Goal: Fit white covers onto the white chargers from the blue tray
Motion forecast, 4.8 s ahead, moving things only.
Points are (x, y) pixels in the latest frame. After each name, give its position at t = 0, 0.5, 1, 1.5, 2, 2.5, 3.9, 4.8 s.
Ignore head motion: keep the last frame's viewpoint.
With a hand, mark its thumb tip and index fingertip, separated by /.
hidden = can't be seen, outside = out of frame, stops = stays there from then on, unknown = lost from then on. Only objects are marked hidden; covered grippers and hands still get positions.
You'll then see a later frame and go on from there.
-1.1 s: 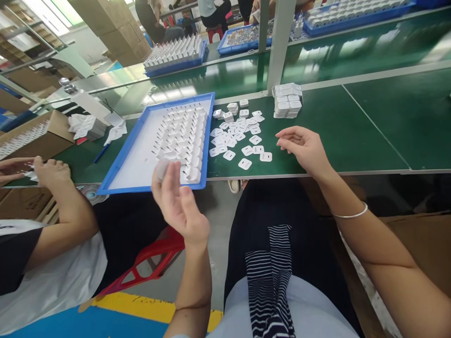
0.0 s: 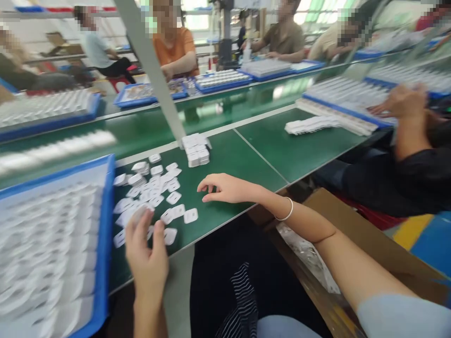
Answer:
pair of white chargers: (291, 128) (292, 126) (282, 133) (225, 209) (191, 269) (147, 281) (139, 265) (162, 282)
small stack of white covers: (136, 218) (143, 208) (136, 214) (198, 224) (196, 235) (168, 242) (159, 226) (174, 236)
white charger cover: hidden hidden hidden hidden hidden hidden (200, 219) (189, 248)
left hand: (165, 222)/(157, 209) (164, 218)/(151, 205) (162, 219)/(146, 207) (216, 246)/(206, 218) (219, 252)/(207, 233) (186, 255)/(179, 238) (188, 236)/(174, 221) (203, 248)/(189, 230)
right hand: (203, 201)/(201, 193) (285, 126)/(304, 116) (276, 137)/(292, 124) (229, 218)/(238, 186) (207, 278)/(217, 236) (192, 291)/(182, 250) (201, 220)/(197, 218) (193, 251)/(188, 241)

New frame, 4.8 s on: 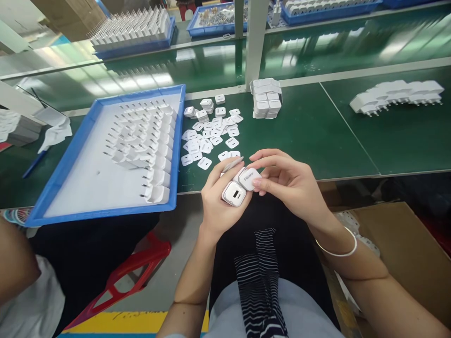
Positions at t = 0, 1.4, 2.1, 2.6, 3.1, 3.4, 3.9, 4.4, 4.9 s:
pair of white chargers: (240, 188) (243, 192) (241, 191) (245, 196) (242, 193) (244, 190) (245, 192) (249, 193) (253, 192)
small stack of white covers: (232, 165) (238, 168) (238, 168) (245, 174) (247, 171) (245, 170) (247, 170) (247, 172) (252, 172)
white charger cover: (249, 178) (251, 183) (249, 182) (255, 192) (252, 188) (253, 185) (255, 186) (258, 187) (261, 187)
white charger cover: hidden hidden hidden hidden (258, 170) (271, 160) (265, 163) (260, 168) (274, 167)
left hand: (253, 187)/(248, 165) (255, 191)/(254, 170) (262, 195)/(255, 171) (266, 208)/(262, 182) (262, 204)/(255, 178) (262, 199)/(257, 176) (266, 201)/(258, 176) (268, 201)/(261, 177) (268, 200)/(266, 178)
right hand: (252, 183)/(250, 172) (252, 188)/(253, 170) (251, 188)/(252, 171) (252, 176)/(254, 173) (259, 165)/(256, 164) (272, 160)/(273, 160) (264, 166)/(272, 165) (260, 171)/(261, 156) (279, 169)/(276, 168)

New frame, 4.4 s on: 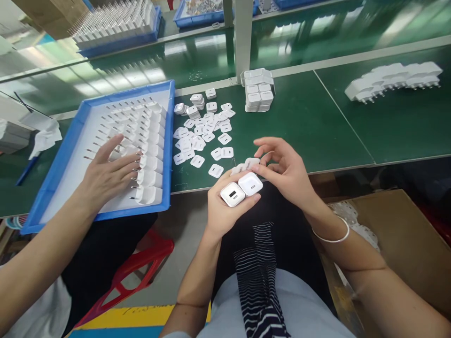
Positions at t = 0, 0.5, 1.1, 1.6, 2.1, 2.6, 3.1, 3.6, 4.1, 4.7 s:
pair of white chargers: (241, 190) (246, 189) (246, 193) (247, 194) (248, 194) (250, 194) (249, 193) (247, 192) (242, 188) (135, 228)
small stack of white covers: (239, 169) (243, 169) (248, 168) (249, 169) (249, 170) (247, 171) (245, 171) (243, 170) (239, 169) (112, 202)
white charger cover: (250, 184) (254, 183) hidden hidden hidden hidden (256, 183) (257, 190) (251, 183) (149, 209)
white charger cover: (252, 164) (265, 163) (247, 194) (248, 194) (249, 194) (249, 194) (245, 195) (242, 193) (236, 191) (128, 244)
left hand: (261, 197)/(253, 173) (261, 196)/(258, 174) (266, 196)/(263, 181) (267, 195)/(265, 180) (267, 194)/(265, 180) (266, 196)/(265, 184) (265, 195)/(264, 182) (266, 195)/(263, 183) (266, 198)/(259, 183) (163, 212)/(149, 190)
right hand: (251, 167)/(252, 152) (270, 165)/(267, 164) (251, 189)/(243, 190) (252, 192)/(246, 193) (251, 191)/(250, 196) (254, 191)/(246, 191) (252, 191)/(249, 188) (245, 185)/(250, 186) (243, 198)/(243, 185) (248, 177)/(248, 173)

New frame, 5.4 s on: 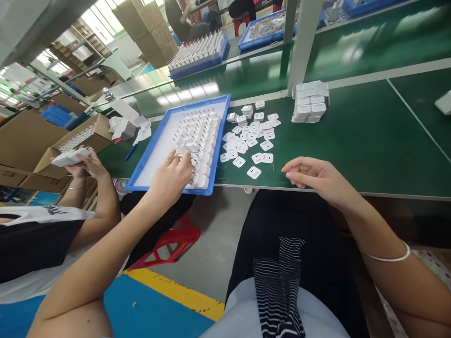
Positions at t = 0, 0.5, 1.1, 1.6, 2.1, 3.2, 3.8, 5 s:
pair of white chargers: (183, 156) (190, 164) stops
white charger: hidden outside (370, 141) (286, 182) (281, 197) (280, 196) (279, 198) (277, 200)
white charger: hidden outside (390, 135) (305, 173) (302, 197) (300, 192) (297, 194) (297, 198)
small stack of white covers: (215, 170) (235, 169) (291, 159) (289, 161) (291, 178) (286, 176) (286, 178) (286, 181)
white charger cover: hidden hidden hidden hidden hidden (302, 190) (299, 193) (297, 198)
left hand: (179, 171)/(188, 160) (236, 201)/(250, 172) (297, 180)/(301, 163) (312, 183)/(303, 164) (306, 214)/(309, 188) (301, 203)/(305, 181) (299, 203)/(307, 184) (303, 212)/(308, 187)
right hand: (287, 173)/(285, 174) (430, 94)/outside (356, 146)/(392, 130) (282, 199)/(315, 172) (306, 180)/(300, 172) (303, 193)/(300, 183) (298, 196)/(297, 189) (295, 189)/(304, 189)

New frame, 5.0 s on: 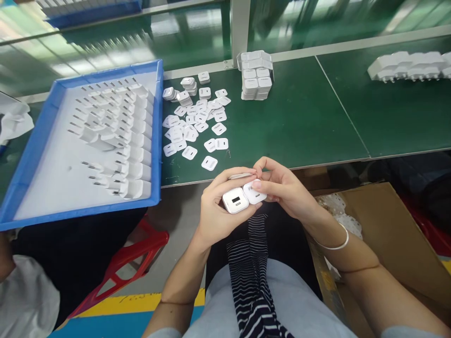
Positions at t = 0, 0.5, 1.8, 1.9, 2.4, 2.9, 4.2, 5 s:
white charger: (235, 200) (238, 205) (233, 189) (234, 189) (240, 192) (243, 193) (249, 194) (234, 202)
white charger: (254, 192) (259, 201) (248, 178) (247, 177) (256, 180) (256, 179) (261, 180) (257, 193)
small stack of white covers: (241, 176) (244, 180) (235, 164) (237, 165) (242, 168) (242, 169) (251, 170) (240, 175)
white charger cover: (254, 192) (259, 201) (246, 176) (246, 173) (257, 179) (257, 178) (262, 179) (257, 193)
white charger cover: hidden (249, 179) (258, 177) (251, 183) (243, 192) (244, 191) (250, 194) (234, 203)
left hand: (263, 205)/(263, 180) (265, 216)/(266, 193) (257, 189)/(252, 167) (258, 188)/(253, 167) (259, 189)/(258, 177) (258, 189)/(259, 177) (263, 190)/(267, 173) (266, 206)/(263, 180)
right hand: (251, 184)/(260, 179) (248, 184)/(244, 178) (263, 179)/(260, 170) (255, 187)/(250, 173) (246, 194)/(242, 184) (248, 195)/(251, 182) (253, 186)/(275, 174) (263, 180)/(257, 172)

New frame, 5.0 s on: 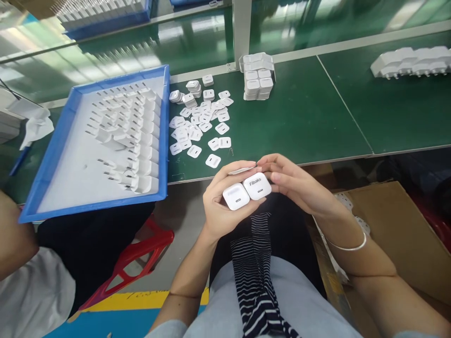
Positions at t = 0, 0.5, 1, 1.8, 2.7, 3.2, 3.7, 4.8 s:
white charger: (236, 196) (236, 205) (212, 214) (116, 183) (128, 197) (128, 197) (128, 197) hidden
white charger: (257, 186) (255, 194) (230, 214) (5, 123) (83, 151) (101, 197) (108, 197) hidden
small stack of white covers: (242, 170) (234, 177) (180, 204) hidden hidden hidden hidden hidden
white charger cover: (257, 186) (255, 193) (228, 223) (23, 145) hidden hidden hidden hidden
white charger cover: (236, 196) (236, 207) (203, 235) hidden hidden hidden hidden hidden
left hand: (267, 199)/(262, 174) (270, 210)/(256, 176) (238, 240)/(186, 202) (82, 162)/(111, 160) (48, 177)/(73, 169) (48, 173)/(94, 161) (56, 157)/(105, 153) (65, 148)/(121, 166)
right hand: (264, 174)/(258, 168) (258, 183)/(236, 189) (232, 213)/(211, 189) (21, 158)/outside (95, 177)/(70, 144) (104, 218)/(107, 190) (92, 198)/(105, 177) (248, 124)/(226, 116)

